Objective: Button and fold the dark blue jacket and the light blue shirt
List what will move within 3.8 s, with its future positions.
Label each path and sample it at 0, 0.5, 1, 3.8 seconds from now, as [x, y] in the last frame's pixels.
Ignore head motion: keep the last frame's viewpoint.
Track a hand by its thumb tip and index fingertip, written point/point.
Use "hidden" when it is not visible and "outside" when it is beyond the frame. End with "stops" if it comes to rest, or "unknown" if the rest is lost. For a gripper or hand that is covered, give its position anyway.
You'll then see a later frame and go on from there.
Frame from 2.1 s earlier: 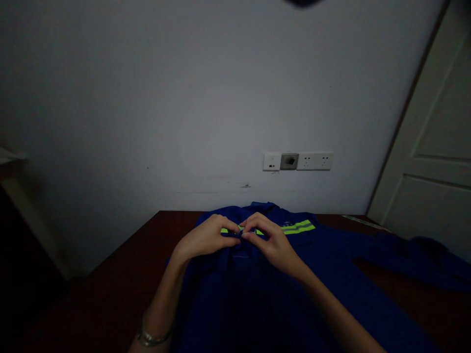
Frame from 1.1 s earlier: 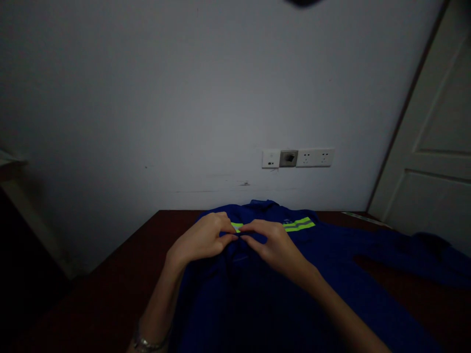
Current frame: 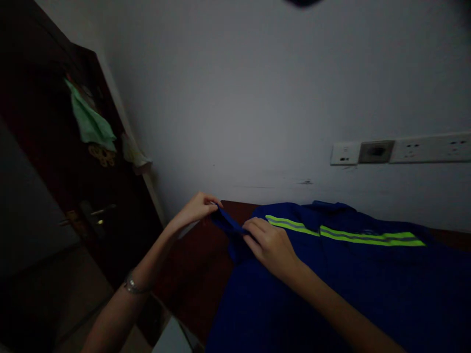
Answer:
dark blue jacket with reflective stripes: [327, 284] [324, 287] [325, 292] [325, 270]
left hand: [216, 209]/[224, 209] [198, 233]/[198, 240] [218, 247]/[218, 260] unknown
right hand: [246, 235]/[242, 232] [246, 231]/[245, 238] [242, 275]/[232, 263] [267, 236]/[268, 229]

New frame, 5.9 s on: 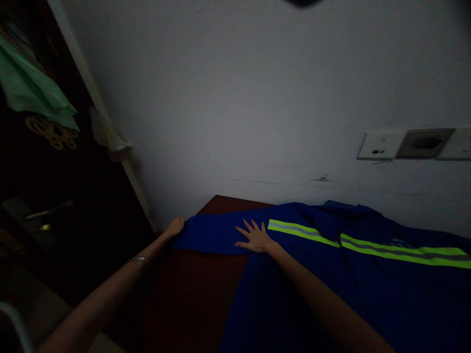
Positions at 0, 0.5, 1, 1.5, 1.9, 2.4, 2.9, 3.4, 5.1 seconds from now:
dark blue jacket with reflective stripes: [352, 294] [346, 303] [346, 303] [346, 303] [346, 303] [346, 303] [346, 303] [346, 303] hidden
left hand: [187, 217]/[185, 219] [201, 223]/[197, 218] [234, 230]/[236, 220] [227, 217]/[220, 209] [291, 280]/[284, 253] outside/[372, 322] [400, 332]/[401, 307] [398, 329]/[403, 307] [389, 323]/[401, 305]

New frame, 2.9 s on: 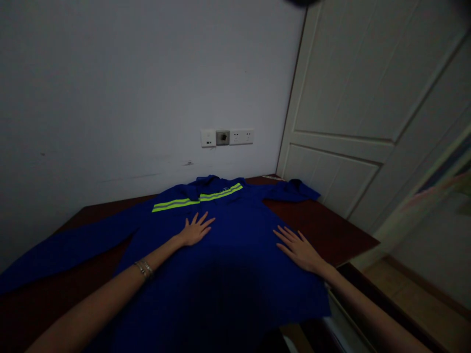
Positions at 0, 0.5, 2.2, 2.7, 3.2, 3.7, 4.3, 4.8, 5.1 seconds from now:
dark blue jacket with reflective stripes: [208, 241] [208, 241] hidden [210, 229] [213, 223] [220, 216] stops
left hand: [211, 228]/[214, 218] [210, 227]/[214, 217] [209, 227]/[214, 217] [212, 220]/[217, 213] [262, 186]/[254, 174] [310, 144]/[310, 136] [307, 132]/[304, 138] [292, 131]/[292, 133] [253, 181]/[250, 177]
right hand: [278, 247]/[273, 232] [307, 203]/[304, 196] unknown

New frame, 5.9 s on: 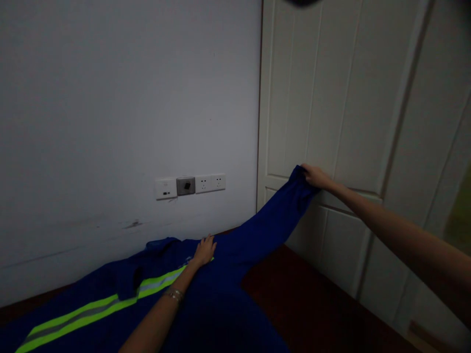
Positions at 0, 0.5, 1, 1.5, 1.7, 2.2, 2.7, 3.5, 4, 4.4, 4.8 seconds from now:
dark blue jacket with reflective stripes: [162, 319] [168, 307] [169, 300] [166, 304] [166, 305] [166, 301] [164, 304] [162, 311] [159, 309] [159, 310] [159, 314]
left hand: [215, 243]/[213, 237] [208, 234]/[208, 237] [207, 235]/[208, 237] [227, 243]/[228, 236] [242, 257]/[240, 245] [243, 250]/[238, 241] [239, 247]/[234, 239] [243, 274]/[243, 273] [248, 272]/[246, 277] [249, 255]/[248, 246] [253, 259]/[248, 245]
right hand: [303, 173]/[298, 171] [308, 166]/[304, 164] [304, 164]/[307, 164] [298, 174]/[299, 171] [295, 182]/[292, 180] [287, 196]/[279, 194] [280, 201]/[277, 200] [292, 173]/[290, 173] [285, 187]/[286, 189] [283, 209]/[284, 211] [269, 241]/[266, 235]

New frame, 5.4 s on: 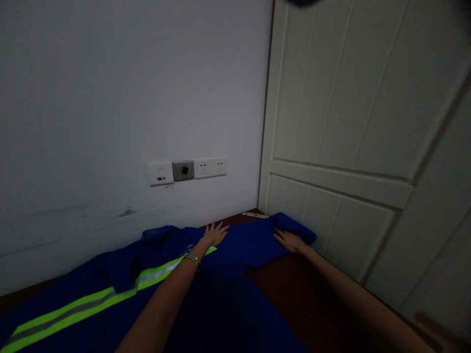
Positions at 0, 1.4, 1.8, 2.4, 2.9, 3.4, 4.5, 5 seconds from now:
dark blue jacket with reflective stripes: [156, 314] [156, 314] [175, 287] [177, 286] [149, 338] stops
left hand: [228, 232]/[229, 226] [256, 231]/[256, 226] [263, 222]/[262, 220] [262, 217]/[261, 217] [235, 221]/[238, 219] [175, 255]/[179, 244] unknown
right hand: [274, 235]/[275, 228] [261, 243]/[266, 233] [266, 244]/[271, 235] [268, 244]/[276, 240] [268, 244]/[274, 240] [239, 275]/[234, 255] [239, 280]/[236, 259] [227, 241]/[226, 240]

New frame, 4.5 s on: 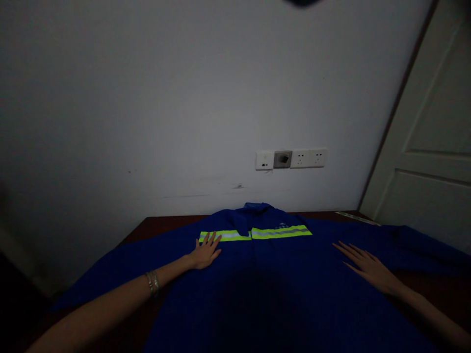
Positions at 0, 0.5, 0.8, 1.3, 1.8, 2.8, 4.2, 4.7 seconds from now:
dark blue jacket with reflective stripes: [253, 279] [253, 279] [253, 279] [252, 267] stops
right hand: [342, 265]/[334, 246] [331, 225]/[325, 225] [286, 195]/[283, 193] [269, 205]/[267, 204] [270, 205]/[267, 204] [274, 199]/[272, 202] [272, 201]/[270, 201] [267, 200]/[266, 201]

